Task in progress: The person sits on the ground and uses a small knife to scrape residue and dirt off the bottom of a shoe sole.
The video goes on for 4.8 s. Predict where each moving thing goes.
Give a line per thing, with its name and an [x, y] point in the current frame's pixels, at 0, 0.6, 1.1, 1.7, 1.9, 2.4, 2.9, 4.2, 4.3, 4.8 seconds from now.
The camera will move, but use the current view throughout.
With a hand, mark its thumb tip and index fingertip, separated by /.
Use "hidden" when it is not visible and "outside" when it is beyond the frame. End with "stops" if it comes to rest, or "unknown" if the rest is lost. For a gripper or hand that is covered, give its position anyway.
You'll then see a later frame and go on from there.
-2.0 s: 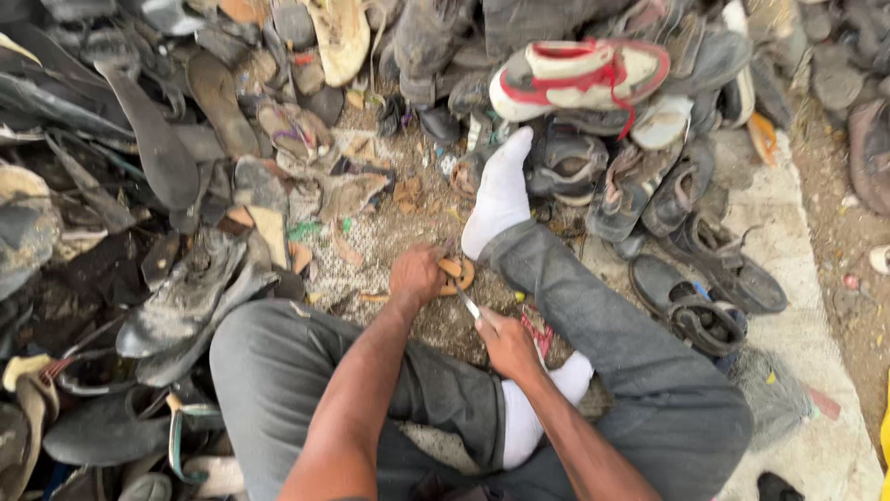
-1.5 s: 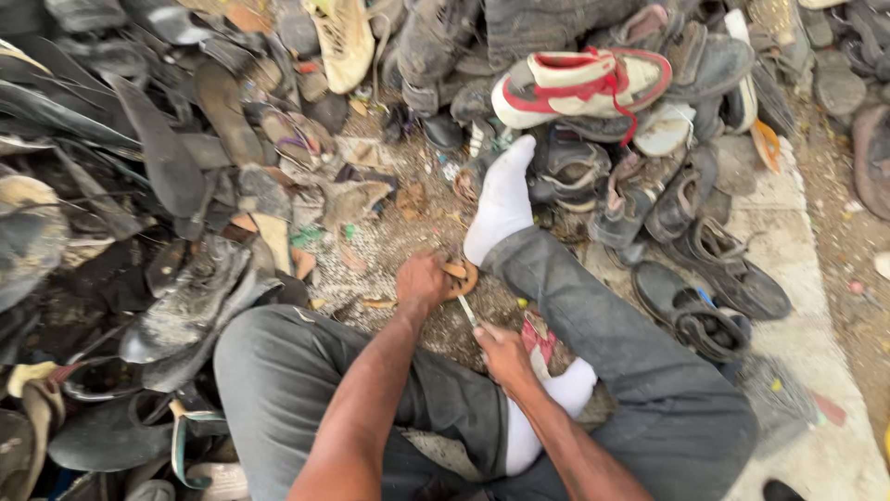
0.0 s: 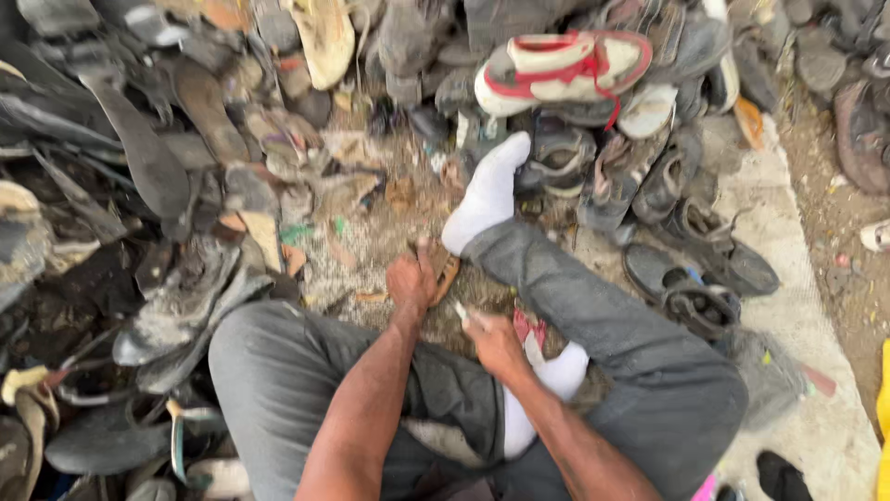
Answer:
small knife: [463, 315] [458, 308] [462, 319] [465, 318] [465, 330] [463, 316] [481, 304] [469, 295] stops
tan perforated clog upper: [442, 274] [451, 268] [452, 275] [459, 277] [462, 275] [464, 282] [469, 304] [451, 262] stops
left hand: [425, 240]/[421, 273] [421, 237]/[425, 270] [421, 237]/[432, 271] [439, 238]/[435, 265] [442, 239]/[437, 267] [447, 282]/[459, 269] [481, 305]/[462, 294] [449, 256]/[442, 265] [445, 256]/[439, 266] [439, 249]/[435, 263]
right hand: [464, 319]/[466, 302] [460, 314]/[463, 307] [466, 330]/[471, 319] [458, 319]/[465, 316] [456, 333]/[459, 330] [461, 321]/[460, 310] [487, 313]/[489, 303] [473, 315]/[477, 306] [472, 314]/[476, 303] [465, 307]/[469, 296]

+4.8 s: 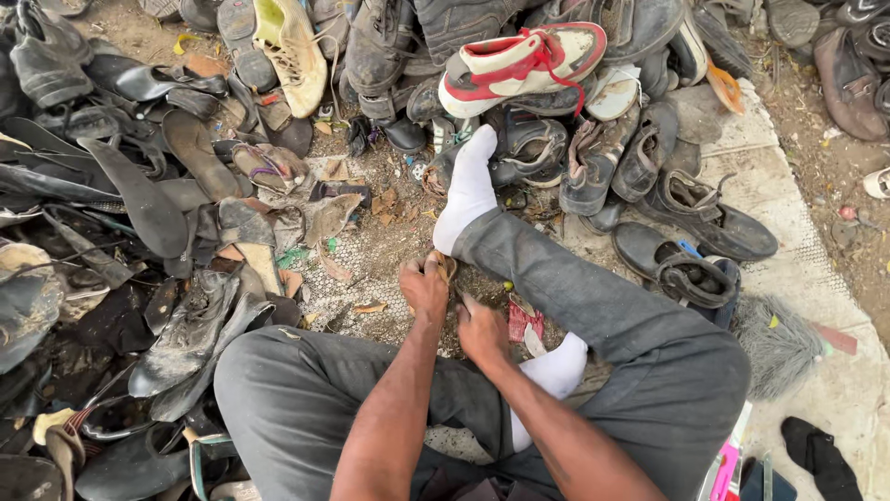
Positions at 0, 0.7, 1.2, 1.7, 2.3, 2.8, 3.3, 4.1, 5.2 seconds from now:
small knife: [462, 299] [464, 322] [475, 310] [478, 320] [460, 302] [466, 320] [464, 328] [460, 340] [463, 346]
tan perforated clog upper: [444, 267] [429, 270] [446, 289] [454, 280] [433, 282] [430, 280] [431, 277] [430, 277] [437, 282]
left hand: [432, 256]/[430, 270] [418, 252]/[423, 256] [458, 275]/[433, 273] [457, 278]/[448, 279] [431, 267]/[422, 270] [427, 265]/[425, 274] [428, 264]/[423, 274] [425, 263]/[422, 276] [425, 263]/[422, 284]
right hand: [461, 309]/[465, 298] [464, 329]/[467, 312] [472, 311]/[475, 301] [475, 325]/[479, 315] [461, 307]/[465, 297] [468, 327]/[470, 323] [459, 331]/[466, 323] [456, 352]/[466, 342] [460, 351]/[469, 331]

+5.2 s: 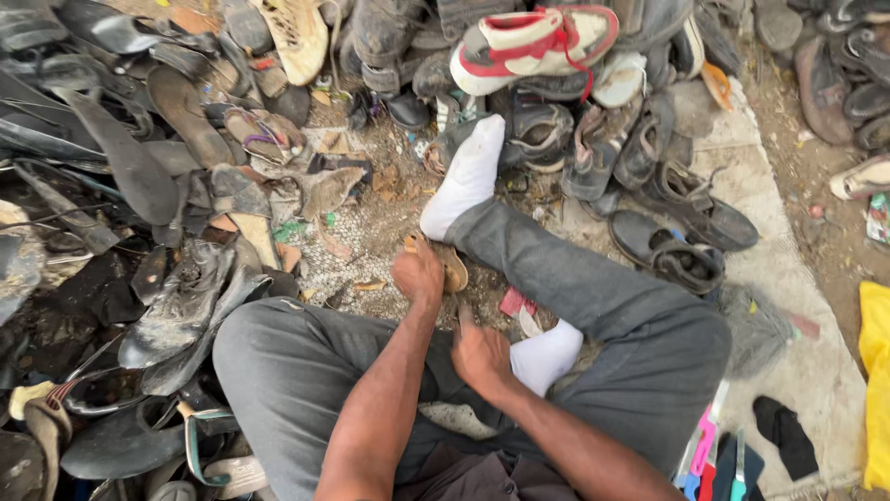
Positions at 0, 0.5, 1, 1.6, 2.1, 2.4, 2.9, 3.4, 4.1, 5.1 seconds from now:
small knife: [460, 319] [459, 317] [452, 301] [470, 278] [454, 287] [451, 282] [480, 281] [486, 294] [458, 285] [514, 271]
tan perforated clog upper: [431, 256] [430, 256] [428, 252] [412, 271] [430, 284] [437, 284] [399, 259] [444, 261] [380, 236] [74, 152]
tan clog sole: [452, 270] [453, 266] [456, 257] [454, 275] [454, 275] [454, 275] [454, 275] [454, 275] [454, 275] [553, 307]
left hand: [420, 236]/[416, 258] [411, 240]/[416, 257] [405, 244]/[416, 255] [409, 275]/[414, 267] [410, 288]/[420, 264] [423, 291]/[425, 268] [407, 273]/[390, 251] [440, 273]/[431, 248] [371, 259]/[371, 257] [450, 280]/[447, 292]
right hand: [458, 323]/[466, 304] [458, 332]/[466, 314] [451, 317]/[453, 317] [477, 292]/[477, 273] [469, 292]/[465, 287] [466, 293]/[461, 288] [492, 296]/[492, 285] [489, 298]/[488, 287] [474, 298]/[471, 287] [514, 300]/[515, 301]

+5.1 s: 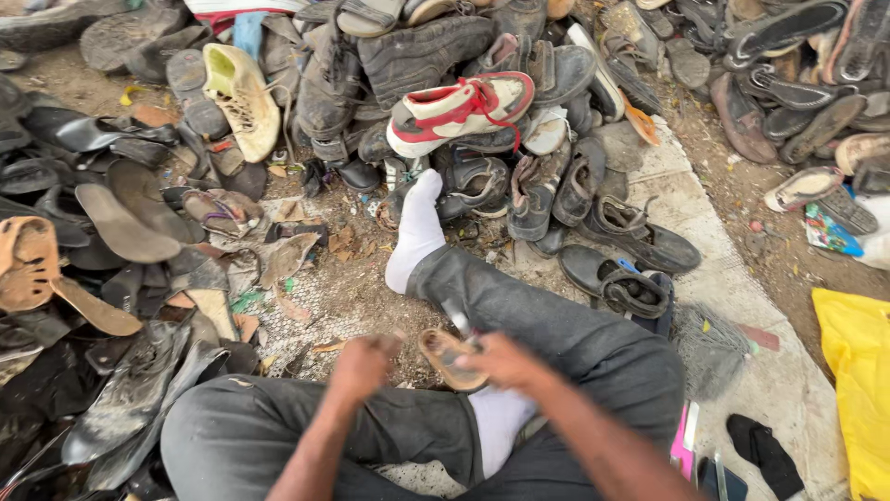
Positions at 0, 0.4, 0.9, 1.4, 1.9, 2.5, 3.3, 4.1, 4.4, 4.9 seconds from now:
small knife: [462, 323] [643, 173] [615, 222] [406, 297] [445, 335] [397, 337] [379, 327] [378, 339] [380, 346] [366, 344]
dark lace-up shoe: [641, 235] [641, 235] [630, 237] [407, 283] [316, 296] [354, 305] stops
left hand: [397, 340]/[398, 352] [394, 305]/[394, 315] [403, 297]/[397, 303] [404, 332]/[361, 273] [315, 335]/[270, 293] [348, 331]/[312, 285] [361, 335]/[348, 320] stops
right hand: [464, 352]/[467, 353] [634, 177]/[632, 190] [610, 230]/[619, 234] [407, 335]/[392, 313] [433, 357]/[432, 348] [412, 350]/[409, 349] [378, 330]/[383, 324] [386, 357]/[389, 354] [381, 347]/[381, 357] [374, 357]/[370, 361]

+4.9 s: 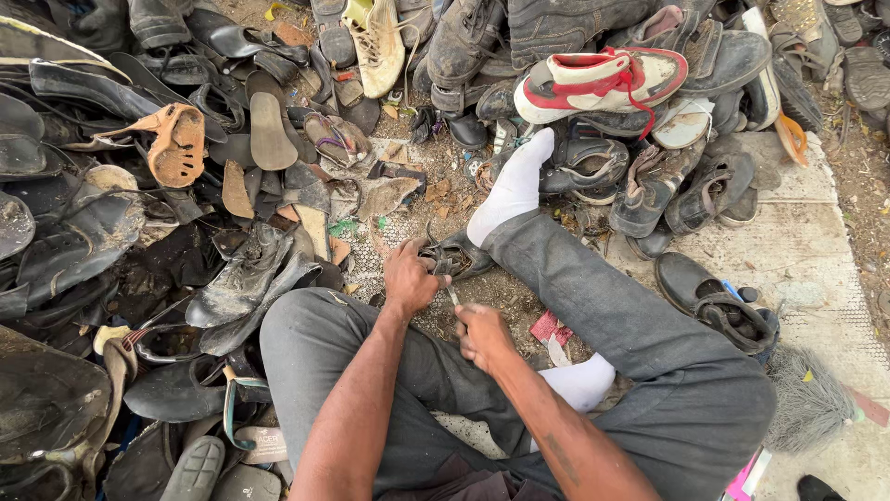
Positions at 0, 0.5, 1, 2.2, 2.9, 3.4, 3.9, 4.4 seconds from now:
small knife: [453, 296] [448, 289] [458, 298] [496, 321] [513, 354] [524, 346] [530, 339] [523, 310]
dark lace-up shoe: [456, 257] [456, 259] [461, 246] [488, 260] [513, 275] [526, 273] [526, 276] [451, 283]
left hand: [451, 282]/[439, 274] [450, 280]/[433, 259] [465, 267]/[449, 250] [498, 286]/[486, 291] [531, 283]/[526, 293] [544, 275]/[544, 286] [533, 303]/[537, 298] [512, 304]/[509, 300]
right hand: [458, 311]/[454, 313] [444, 304]/[440, 313] [454, 304]/[454, 313] [498, 325]/[499, 327] [514, 353]/[518, 355] [522, 352]/[525, 355] [526, 329]/[522, 332] [525, 309]/[526, 314]

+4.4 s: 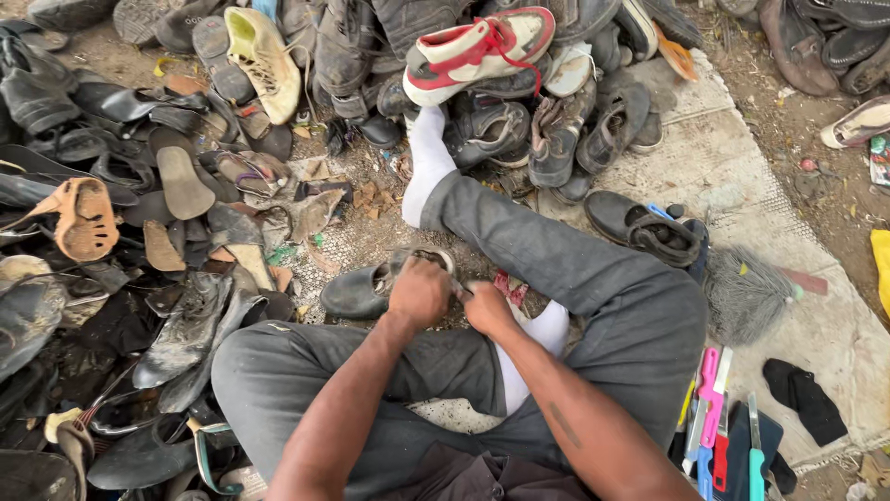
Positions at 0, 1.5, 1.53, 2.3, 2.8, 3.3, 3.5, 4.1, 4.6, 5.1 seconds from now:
small knife: [460, 289] [443, 274] [442, 272] [438, 304] [430, 295] [421, 301] [420, 301] [404, 278] [428, 265] [425, 266]
dark lace-up shoe: [382, 284] [377, 279] [378, 278] [378, 275] [375, 272] [372, 273] [375, 273] [387, 248] [389, 248] [398, 242]
left hand: [446, 287]/[442, 285] [436, 250]/[427, 253] [435, 249]/[427, 252] [424, 242]/[416, 246] [420, 237]/[414, 242] [410, 233]/[405, 244] [414, 243]/[406, 247] [386, 291]/[373, 280] [414, 270]/[398, 277] [414, 264]/[404, 271]
right hand: [461, 288]/[465, 292] [443, 282]/[443, 286] [442, 278]/[441, 283] [434, 302]/[435, 302] [430, 304]/[432, 305] [428, 318]/[431, 315] [425, 311]/[430, 312] [414, 284]/[420, 289] [430, 268]/[433, 270] [429, 271]/[434, 274]

